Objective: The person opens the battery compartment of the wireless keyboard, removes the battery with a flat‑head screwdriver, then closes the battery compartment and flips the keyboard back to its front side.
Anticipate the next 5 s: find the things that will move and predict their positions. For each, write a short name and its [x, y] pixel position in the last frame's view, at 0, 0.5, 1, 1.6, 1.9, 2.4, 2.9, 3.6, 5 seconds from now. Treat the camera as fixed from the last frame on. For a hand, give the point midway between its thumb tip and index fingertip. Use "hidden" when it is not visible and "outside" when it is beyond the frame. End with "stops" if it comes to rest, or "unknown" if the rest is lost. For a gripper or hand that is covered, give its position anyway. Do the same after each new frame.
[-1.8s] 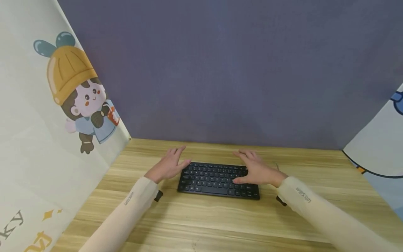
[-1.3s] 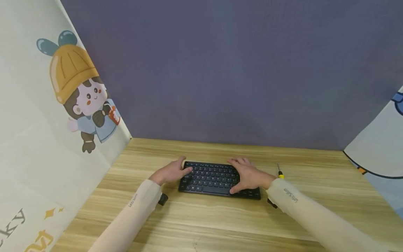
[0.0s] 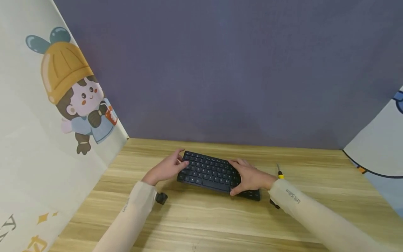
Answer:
black wireless keyboard: [219, 176] [216, 167] [213, 162] [210, 158] [208, 157] [210, 155] [213, 155] [215, 155] [220, 156]
left hand: [188, 156] [186, 141] [183, 136] [190, 133] [195, 128] [197, 126] [204, 127] [207, 126] [213, 132]
right hand: [230, 177] [229, 172] [226, 170] [221, 170] [218, 169] [217, 168] [218, 163] [220, 153] [226, 135]

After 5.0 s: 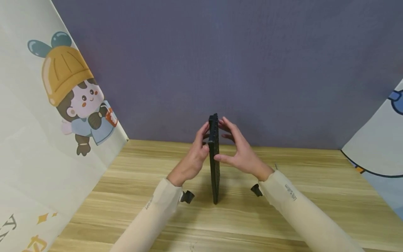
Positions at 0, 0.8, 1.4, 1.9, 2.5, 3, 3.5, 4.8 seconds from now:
black wireless keyboard: [215, 157] [217, 158] [221, 158] [228, 158] [240, 160] [246, 161] [250, 165] [224, 176]
left hand: [209, 133] [214, 137] [220, 142] [228, 151] [232, 169] [233, 174] [229, 181] [203, 181]
right hand: [221, 136] [224, 128] [227, 132] [240, 134] [260, 138] [270, 142] [281, 148] [259, 172]

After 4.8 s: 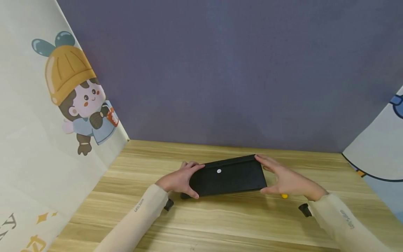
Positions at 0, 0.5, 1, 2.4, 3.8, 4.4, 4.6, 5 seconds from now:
small black battery cover: hidden hidden hidden [246, 173] [245, 174] [243, 163] stops
right hand: [260, 174] [256, 179] [255, 183] [245, 174] [243, 174] [243, 163] [243, 163] [248, 160]

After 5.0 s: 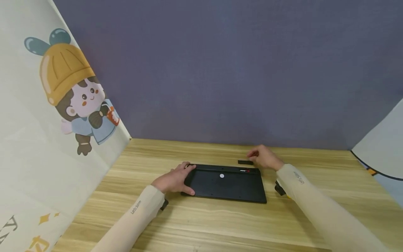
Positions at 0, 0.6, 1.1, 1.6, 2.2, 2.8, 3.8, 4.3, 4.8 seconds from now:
yellow-handled screwdriver: [285, 180] [285, 180] [285, 182] [288, 181] [293, 170] [285, 159] [263, 162] [258, 168] [262, 167]
right hand: [251, 158] [281, 174] [289, 187] [295, 185] [306, 171] [295, 157] [273, 161] [270, 165] [278, 161]

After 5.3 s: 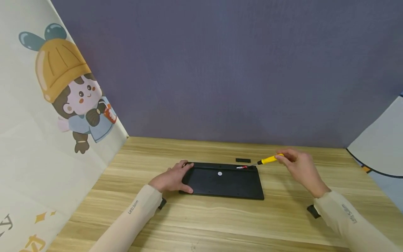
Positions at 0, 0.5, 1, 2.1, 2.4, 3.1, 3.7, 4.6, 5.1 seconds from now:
yellow-handled screwdriver: [267, 160] [278, 158] [283, 162] [277, 176] [277, 176] [279, 179] [279, 179] [277, 171] [277, 171]
right hand: [279, 156] [289, 157] [294, 166] [280, 181] [281, 180] [286, 182] [283, 177] [259, 183] [259, 182]

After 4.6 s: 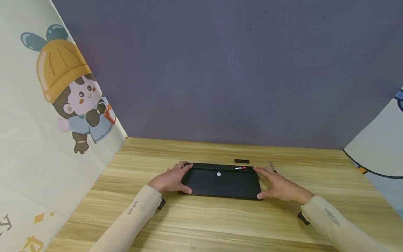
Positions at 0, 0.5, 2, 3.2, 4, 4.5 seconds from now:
left hand: [194, 179] [194, 178] [229, 176] [249, 176] [247, 171] [246, 170]

